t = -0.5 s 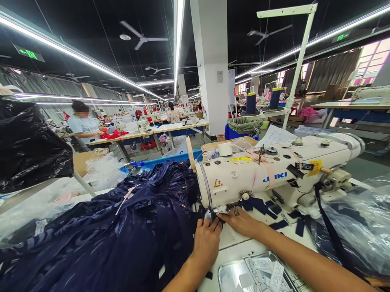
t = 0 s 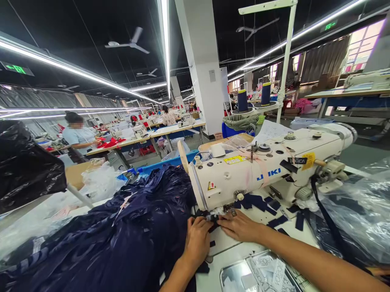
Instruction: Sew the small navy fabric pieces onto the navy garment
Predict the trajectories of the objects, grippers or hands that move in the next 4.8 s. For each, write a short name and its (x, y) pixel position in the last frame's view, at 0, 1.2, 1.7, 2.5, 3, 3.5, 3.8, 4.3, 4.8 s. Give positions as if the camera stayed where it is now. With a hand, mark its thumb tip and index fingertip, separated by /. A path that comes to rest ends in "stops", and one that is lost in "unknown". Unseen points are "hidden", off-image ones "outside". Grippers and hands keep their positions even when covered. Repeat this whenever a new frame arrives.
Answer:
navy garment bundle: (131, 237) (133, 232) (128, 234) (123, 240) (123, 238) (124, 239) (123, 242) (109, 251) (119, 245)
small navy fabric piece: (211, 218) (213, 219) (213, 220) (215, 222) (214, 221) (214, 221) (214, 221) (201, 221) hidden
left hand: (204, 234)/(216, 227) (204, 238)/(217, 228) (201, 233)/(215, 223) (207, 227)/(210, 214) (208, 226)/(210, 214) (208, 223)/(210, 215) (210, 224)/(211, 215) (177, 238)/(190, 227) (181, 266)/(188, 273)
right hand: (224, 228)/(216, 224) (224, 227)/(218, 227) (224, 228)/(217, 223) (220, 215)/(222, 221) (220, 218)/(222, 217) (221, 218)/(216, 218) (221, 217)/(216, 217) (222, 218)/(218, 218) (280, 224)/(278, 230)

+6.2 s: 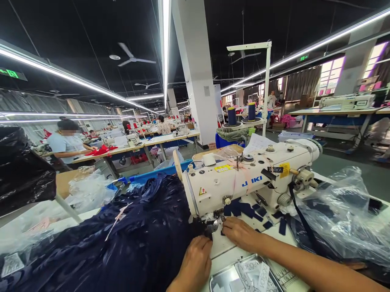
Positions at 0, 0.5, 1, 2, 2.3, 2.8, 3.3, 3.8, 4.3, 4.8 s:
navy garment bundle: (119, 243) (117, 256) (117, 257) (116, 254) (117, 251) (118, 256) (117, 256) (119, 245) (119, 249) (117, 250)
small navy fabric piece: (222, 225) (210, 232) (205, 231) (205, 230) (204, 230) (204, 229) (204, 228) (205, 229) stops
left hand: (203, 257)/(215, 248) (205, 257)/(214, 250) (204, 259)/(214, 252) (202, 250)/(210, 237) (203, 246)/(209, 235) (204, 242)/(208, 232) (205, 241)/(208, 229) (198, 240)/(206, 237) (203, 240)/(212, 234) (203, 245)/(212, 239)
right hand: (226, 232)/(225, 238) (215, 232)/(215, 231) (213, 231)/(212, 237) (220, 232)/(210, 232) (219, 229)/(208, 232) (223, 227)/(208, 229) (217, 225)/(207, 228) (213, 235)/(209, 234) (214, 230)/(211, 229) (218, 233)/(211, 235)

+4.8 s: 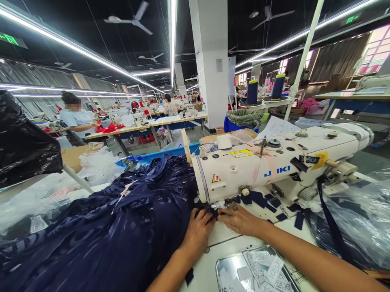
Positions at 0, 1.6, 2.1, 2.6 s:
left hand: (209, 228)/(218, 223) (203, 215)/(208, 214) (201, 215)/(209, 203) (201, 213)/(210, 204)
right hand: (225, 219)/(218, 220) (216, 203)/(214, 205) (220, 209)/(220, 211) (222, 211)/(218, 211)

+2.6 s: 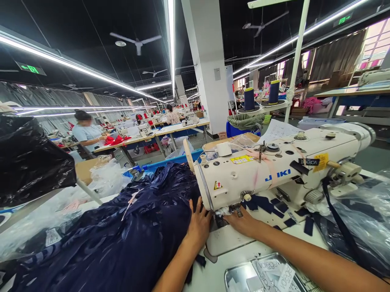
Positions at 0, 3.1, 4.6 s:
navy garment bundle: (130, 234) (136, 228) (118, 256)
left hand: (207, 221)/(215, 211) (205, 226)/(216, 220) (173, 250)/(189, 247)

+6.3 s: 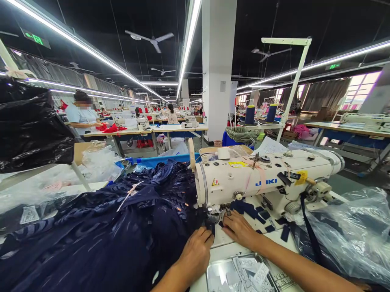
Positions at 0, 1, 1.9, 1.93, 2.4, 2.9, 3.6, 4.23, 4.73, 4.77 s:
navy garment bundle: (125, 229) (121, 230) (126, 222) (126, 222) (126, 225) (126, 225) (129, 216) (124, 219) (127, 214) (127, 215)
small navy fabric piece: (221, 222) (208, 220) stops
left hand: (204, 252)/(217, 241) (206, 250)/(215, 242) (208, 239)/(211, 225) (208, 239)/(211, 225) (207, 236)/(210, 222) (206, 232)/(209, 221) (202, 229)/(210, 225) (200, 233)/(210, 227) (197, 231)/(210, 225) (197, 232)/(210, 225)
right hand: (224, 227)/(225, 230) (215, 220)/(212, 223) (220, 222)/(209, 221) (220, 221)/(209, 221) (222, 221)/(208, 221) (221, 219)/(208, 219) (215, 226)/(208, 223) stops

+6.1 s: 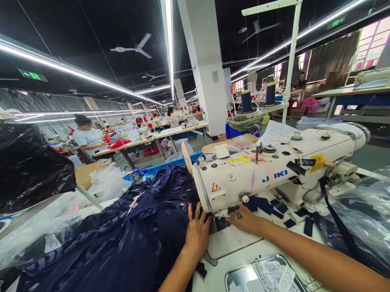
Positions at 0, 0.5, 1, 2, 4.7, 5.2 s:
navy garment bundle: (131, 237) (134, 234) (133, 236) (112, 263) (105, 287) hidden
left hand: (206, 227)/(213, 217) (204, 226)/(213, 217) (206, 223)/(213, 219) (161, 236)/(168, 223) outside/(192, 290) unknown
right hand: (225, 216)/(225, 221) (224, 219)/(225, 220) (226, 220)/(222, 220) (226, 222)/(222, 221) (192, 237)/(187, 229) (283, 233)/(278, 234)

